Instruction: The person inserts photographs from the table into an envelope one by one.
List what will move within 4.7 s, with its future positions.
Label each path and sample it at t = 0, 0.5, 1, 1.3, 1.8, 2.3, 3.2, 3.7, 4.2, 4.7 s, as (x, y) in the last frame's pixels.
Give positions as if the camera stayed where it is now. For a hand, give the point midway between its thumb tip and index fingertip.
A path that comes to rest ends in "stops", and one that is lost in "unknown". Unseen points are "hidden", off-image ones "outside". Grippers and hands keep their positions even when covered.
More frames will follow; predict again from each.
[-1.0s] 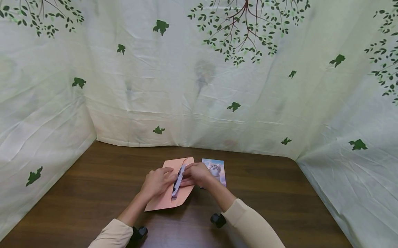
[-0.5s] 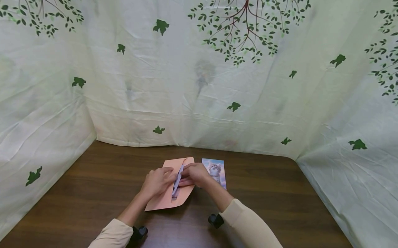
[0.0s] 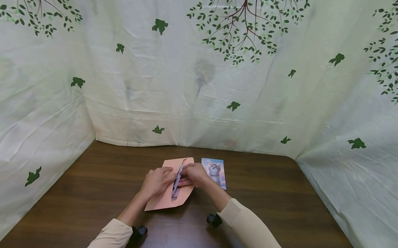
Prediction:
right hand: (174, 171) (175, 171) (179, 170) (184, 168) (196, 164) (208, 165) (219, 171) (220, 173) stops

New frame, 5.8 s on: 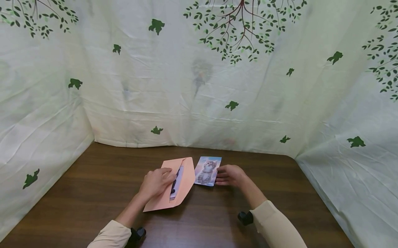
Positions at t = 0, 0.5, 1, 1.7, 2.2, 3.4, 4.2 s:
kitten photo: (208, 171) (207, 170) (207, 170) (212, 163) (214, 161) (199, 172) (188, 178)
right hand: (211, 170) (209, 169) (209, 169) (217, 163) (220, 160) (204, 168) (195, 173)

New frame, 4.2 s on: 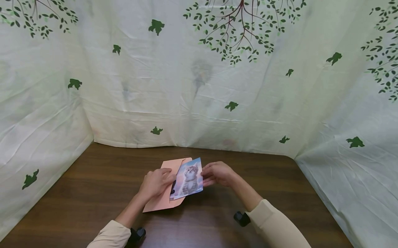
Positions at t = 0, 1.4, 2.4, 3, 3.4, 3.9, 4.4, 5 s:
kitten photo: (188, 178) (180, 180) (177, 181) (177, 181) (176, 181) (177, 181) (177, 181) (180, 179)
right hand: (194, 173) (181, 174) (174, 176) (173, 176) (173, 177) (173, 176) (174, 177) (186, 173)

